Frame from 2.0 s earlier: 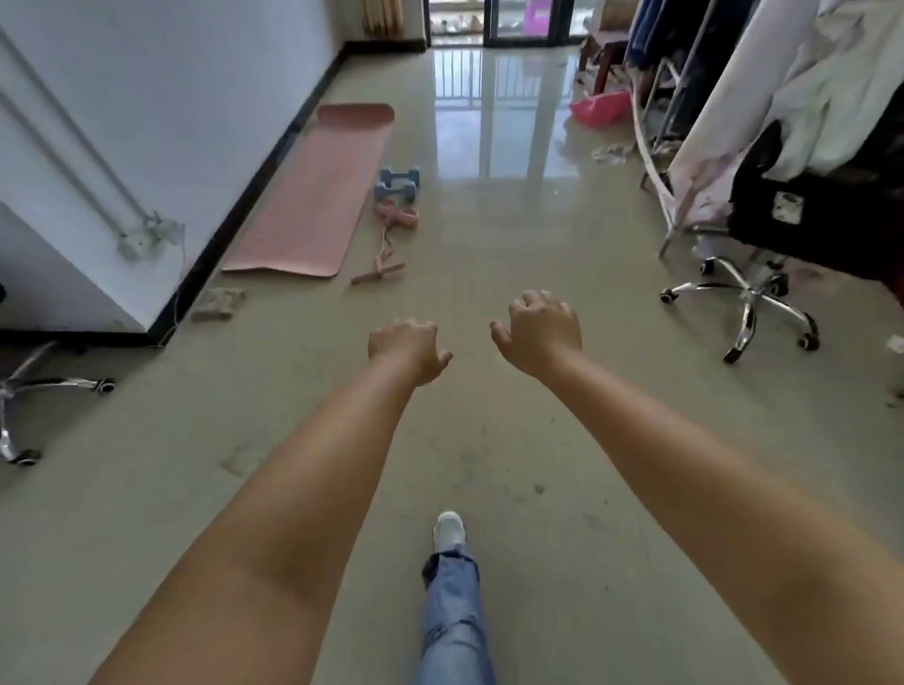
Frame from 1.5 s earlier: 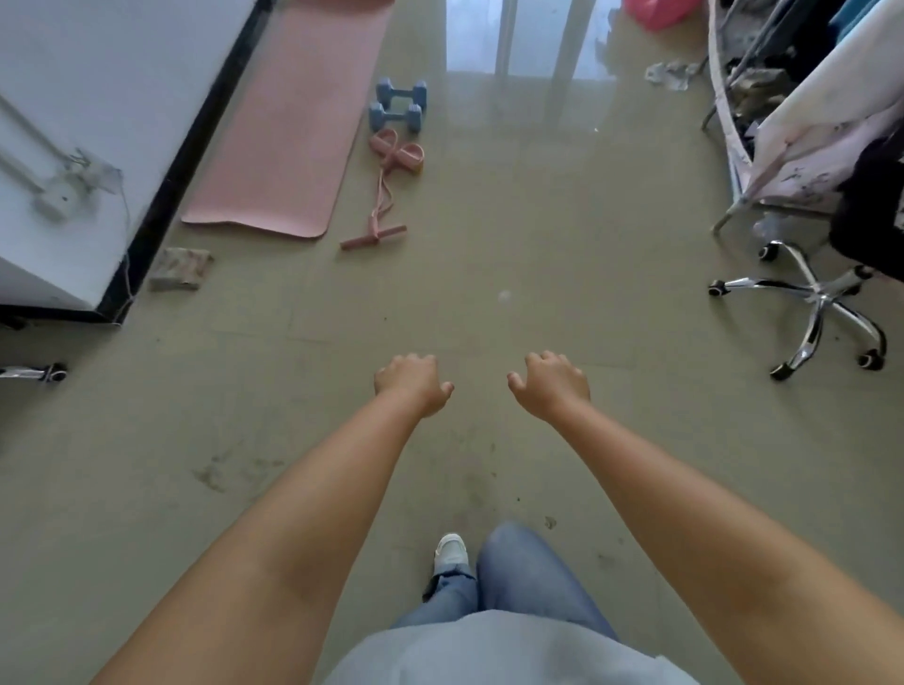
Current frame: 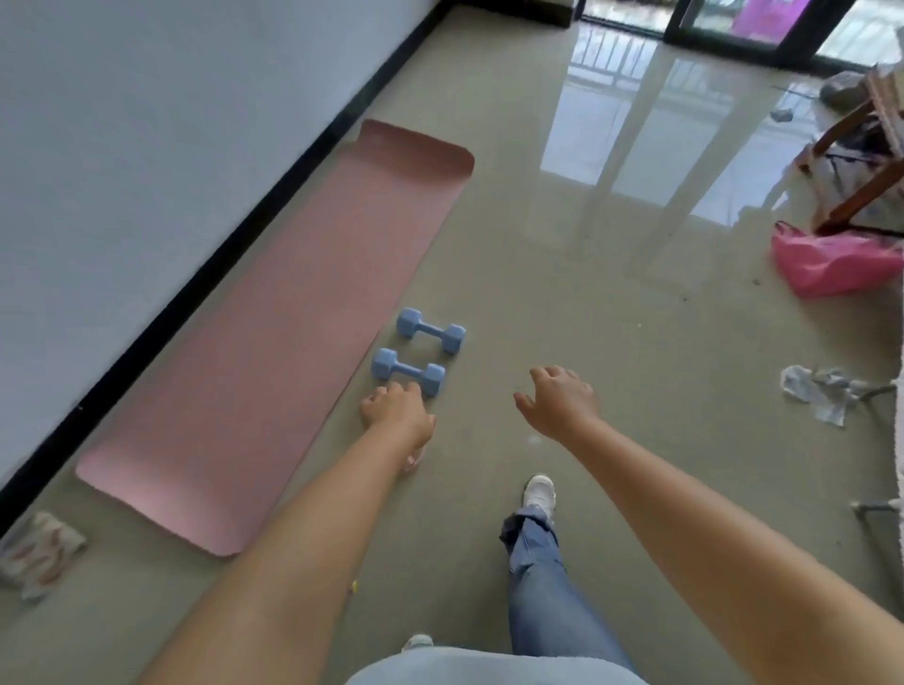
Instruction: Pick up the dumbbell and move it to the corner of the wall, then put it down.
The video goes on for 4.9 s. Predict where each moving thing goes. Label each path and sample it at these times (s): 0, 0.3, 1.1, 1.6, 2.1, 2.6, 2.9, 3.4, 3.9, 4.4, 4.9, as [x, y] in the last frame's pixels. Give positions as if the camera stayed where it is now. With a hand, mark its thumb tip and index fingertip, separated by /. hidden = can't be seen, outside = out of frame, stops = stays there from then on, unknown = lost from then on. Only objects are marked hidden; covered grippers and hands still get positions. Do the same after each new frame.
blue dumbbell: [408, 371] [408, 371] [408, 371] [406, 375] [415, 374] [442, 322] [462, 267] [521, 166] [571, 69] outside outside
blue dumbbell: [431, 331] [431, 331] [431, 331] [428, 330] [437, 332] [477, 281] [510, 230] [605, 150] [655, 60] outside outside
left hand: [433, 412]/[408, 390] [439, 323]/[413, 320] [405, 311]/[395, 325] [408, 366]/[404, 380] [411, 364]/[405, 376] [439, 308]/[429, 319] [462, 252]/[451, 263] [528, 154]/[516, 161] [580, 58]/[570, 65] outside outside
right hand: [518, 389]/[534, 376] [510, 293]/[516, 284] [428, 280]/[431, 281] [427, 330]/[433, 333] [428, 335]/[436, 334] [465, 284]/[474, 285] [495, 231]/[507, 235] [589, 152]/[601, 151] [640, 55]/[642, 71] outside outside

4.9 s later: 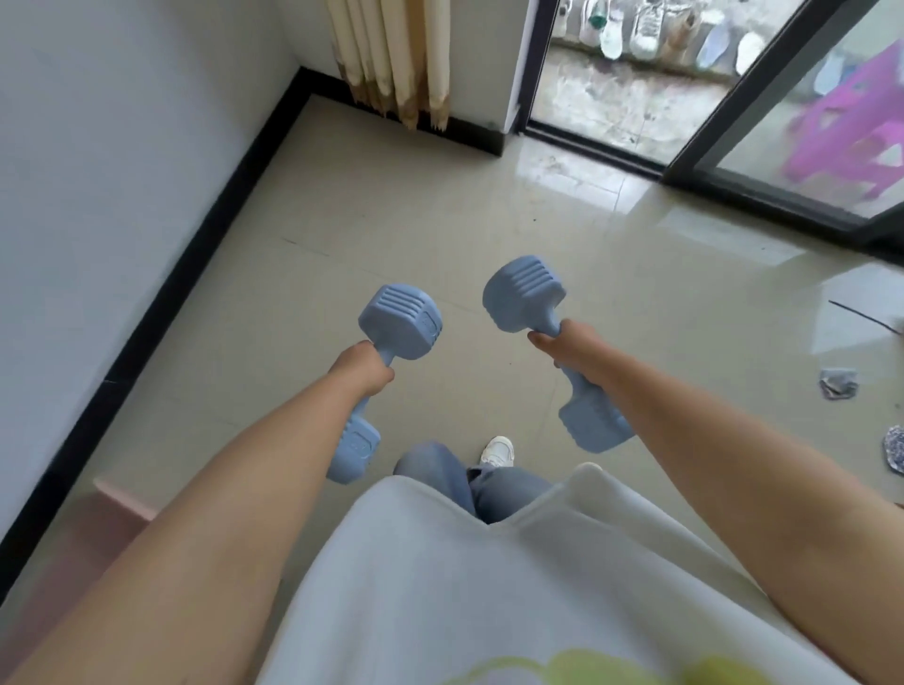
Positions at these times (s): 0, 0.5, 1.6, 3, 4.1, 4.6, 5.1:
blue dumbbell: [376, 379] [360, 167] [405, 178] [401, 189] [453, 176] stops
blue dumbbell: [559, 352] [505, 145] [475, 170] [467, 149] stops
left hand: [386, 365]/[372, 361] [368, 160]/[363, 164] [411, 179]/[406, 177] [403, 192]/[405, 191] [446, 176]/[448, 176] [449, 173]/[451, 172] [450, 159]/[455, 151]
right hand: [533, 332]/[547, 349] [485, 136]/[499, 144] [468, 171]/[471, 169] [461, 152]/[461, 145] [478, 176]/[485, 167] [478, 173]/[483, 167] [471, 157]/[474, 154]

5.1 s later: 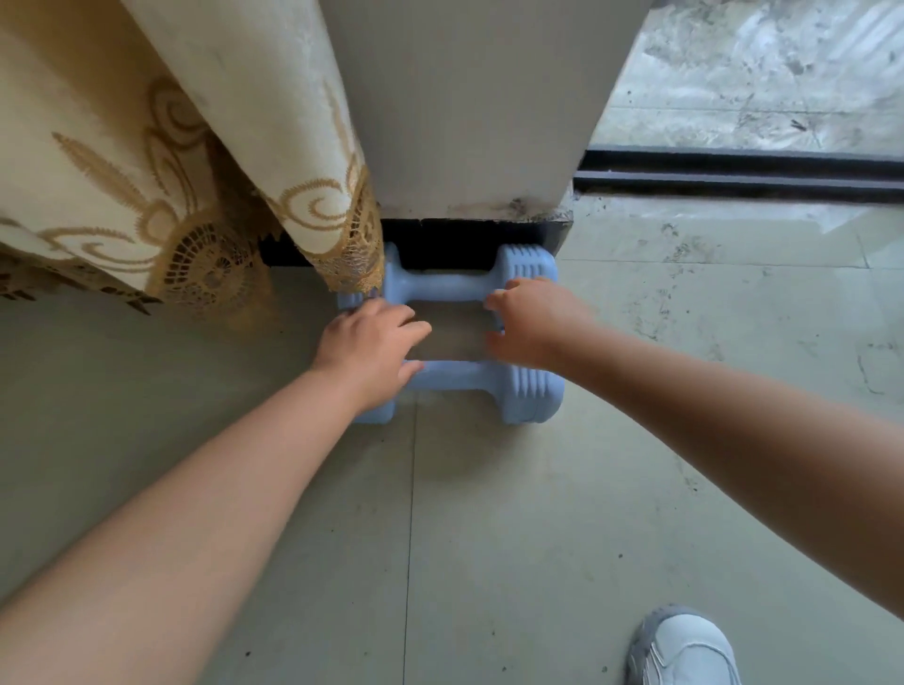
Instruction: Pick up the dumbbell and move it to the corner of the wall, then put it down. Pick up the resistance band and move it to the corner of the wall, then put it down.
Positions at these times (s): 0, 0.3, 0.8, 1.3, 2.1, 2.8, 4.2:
left hand: [425, 351]/[427, 315] [329, 380]/[323, 316] unknown
right hand: [489, 324]/[488, 300] [445, 347]/[435, 292] unknown

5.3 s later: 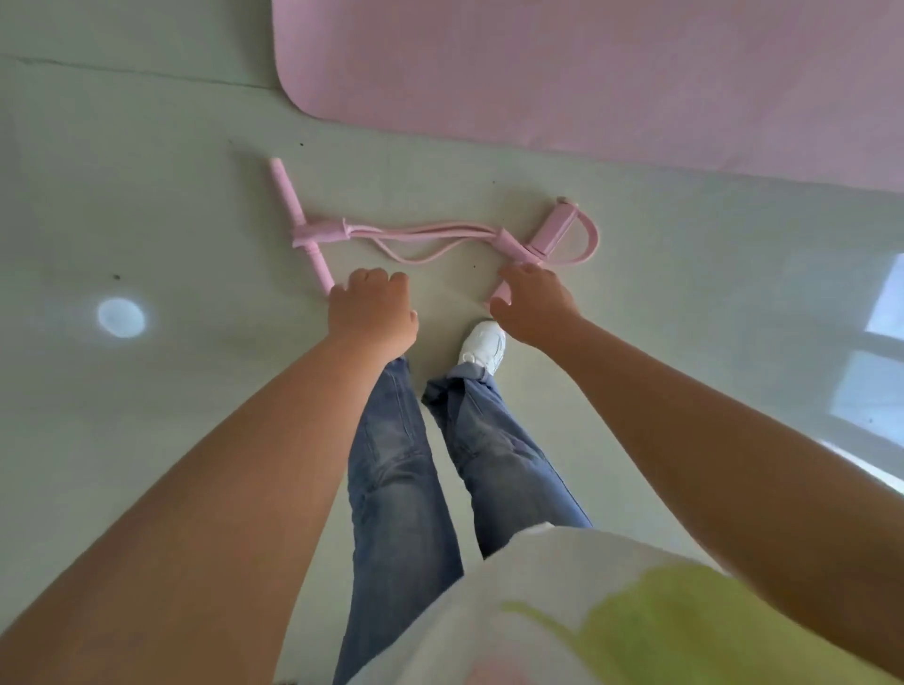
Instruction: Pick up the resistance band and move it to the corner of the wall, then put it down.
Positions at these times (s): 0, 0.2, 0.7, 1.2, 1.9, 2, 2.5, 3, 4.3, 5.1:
pink pedal resistance band: [438, 237] [438, 237] [438, 234] [457, 249] [687, 310] [729, 361] outside outside outside outside
left hand: [401, 300]/[387, 285] [364, 271]/[358, 256] [333, 214]/[331, 219] [392, 242]/[394, 235] [628, 262]/[637, 254] [709, 290]/[709, 282] outside outside outside outside
right hand: [498, 296]/[500, 275] [485, 291]/[488, 282] [509, 251]/[516, 220] [510, 261]/[511, 235] [764, 402]/[771, 350] [808, 473]/[822, 424] outside outside outside outside

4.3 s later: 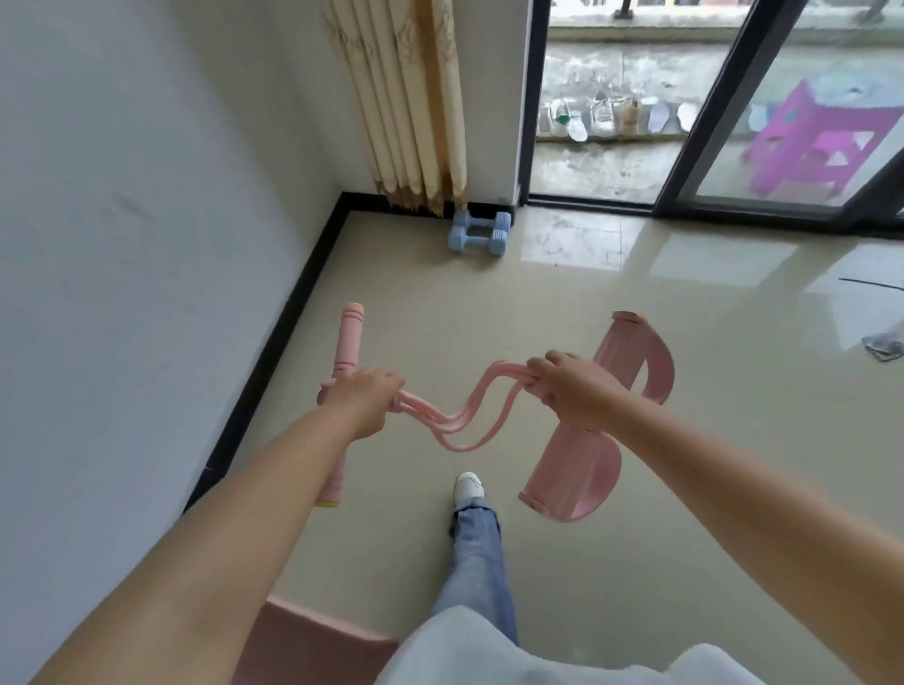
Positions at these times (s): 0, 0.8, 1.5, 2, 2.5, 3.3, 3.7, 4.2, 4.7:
pink pedal resistance band: [473, 407] [446, 161] [405, 216] [426, 272] [427, 277] [429, 265] [432, 261] [424, 249] [424, 246]
left hand: [373, 390]/[396, 391] [387, 138]/[401, 149] [383, 194]/[390, 203] [413, 248]/[420, 252] [412, 251]/[414, 251] [416, 238]/[417, 236] [426, 236]/[422, 236] [422, 229]/[421, 226] [411, 228]/[412, 229]
right hand: [545, 384]/[529, 365] [493, 138]/[478, 134] [431, 207]/[431, 208] [445, 265]/[445, 267] [445, 274]/[448, 276] [440, 263]/[443, 264] [445, 260]/[448, 262] [432, 244]/[435, 248] [440, 237]/[440, 242]

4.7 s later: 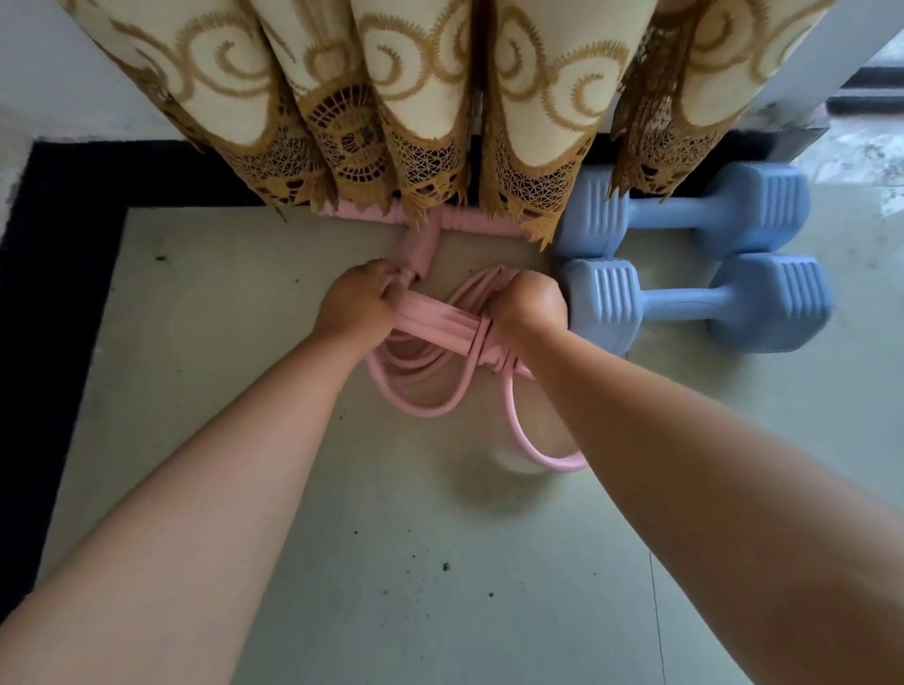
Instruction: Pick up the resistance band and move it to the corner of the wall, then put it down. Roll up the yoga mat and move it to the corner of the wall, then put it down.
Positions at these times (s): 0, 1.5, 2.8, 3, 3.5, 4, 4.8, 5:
pink pedal resistance band: [452, 328] [435, 353] stops

